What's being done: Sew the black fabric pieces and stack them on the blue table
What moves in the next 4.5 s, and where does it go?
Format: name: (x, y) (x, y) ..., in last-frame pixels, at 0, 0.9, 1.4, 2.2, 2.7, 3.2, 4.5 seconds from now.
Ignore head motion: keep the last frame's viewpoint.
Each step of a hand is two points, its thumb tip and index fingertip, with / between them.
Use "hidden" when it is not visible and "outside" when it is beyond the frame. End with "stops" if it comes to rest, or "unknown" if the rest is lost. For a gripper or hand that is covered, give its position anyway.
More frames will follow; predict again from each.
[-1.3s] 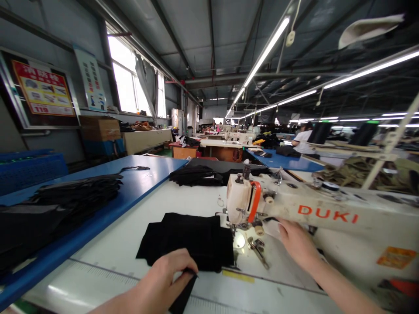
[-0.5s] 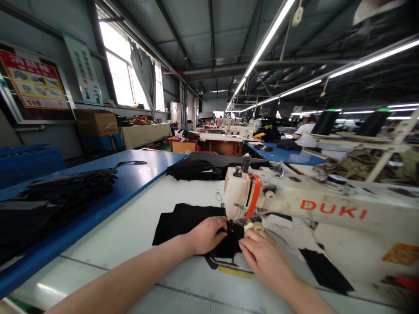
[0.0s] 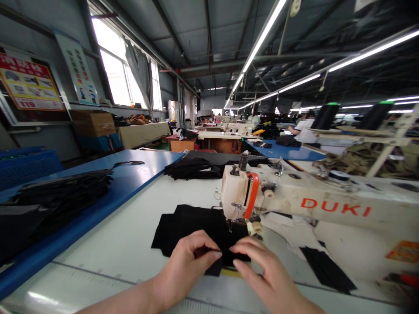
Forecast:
small black fabric piece: (227, 259) (232, 249) (237, 243) (238, 242) (237, 240) (232, 232) (230, 231)
left hand: (218, 253)/(218, 257) (217, 257)/(228, 257) (223, 252)/(234, 250) (221, 251)/(232, 249) (224, 248)/(232, 246) (221, 226)/(225, 224) (220, 226)/(224, 226)
right hand: (239, 260)/(234, 257) (253, 284)/(241, 284) (252, 262)/(239, 255) (253, 257)/(242, 253) (253, 256)/(243, 253) (245, 256)/(235, 254) (244, 252)/(232, 241)

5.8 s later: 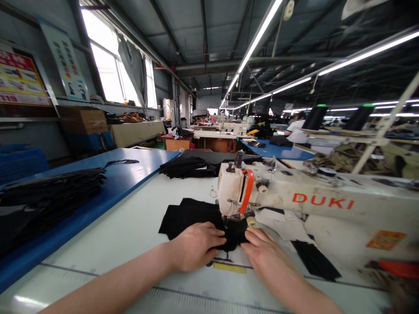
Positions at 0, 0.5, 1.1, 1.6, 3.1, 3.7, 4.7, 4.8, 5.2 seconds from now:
small black fabric piece: (234, 235) (230, 237) (229, 236) (229, 237) (227, 234) (228, 235) (226, 233) (226, 233) (226, 229)
left hand: (219, 251)/(231, 244) (218, 254)/(230, 245) (218, 251)/(231, 242) (218, 252)/(231, 242) (219, 248)/(229, 235) (219, 248)/(229, 237) (216, 244)/(227, 235) (217, 243)/(228, 234) (218, 239)/(227, 230)
right hand: (250, 249)/(245, 256) (242, 243)/(231, 240) (238, 246)/(228, 243) (236, 244)/(228, 241) (239, 243)/(229, 240) (240, 238)/(232, 229) (239, 244)/(226, 235) stops

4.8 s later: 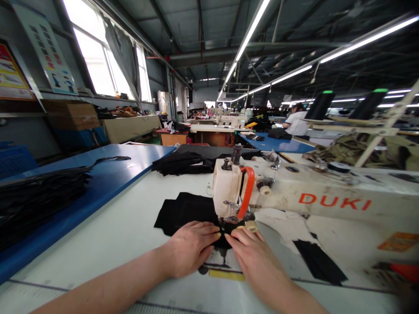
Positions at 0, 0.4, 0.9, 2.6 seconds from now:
large black fabric panel: (190, 212) (190, 212) (190, 212) (178, 301)
small black fabric piece: (223, 235) (223, 232) (223, 231) (221, 313)
right hand: (236, 248)/(223, 237) (235, 246)/(224, 234) (237, 247)/(225, 235) (219, 298)/(213, 285)

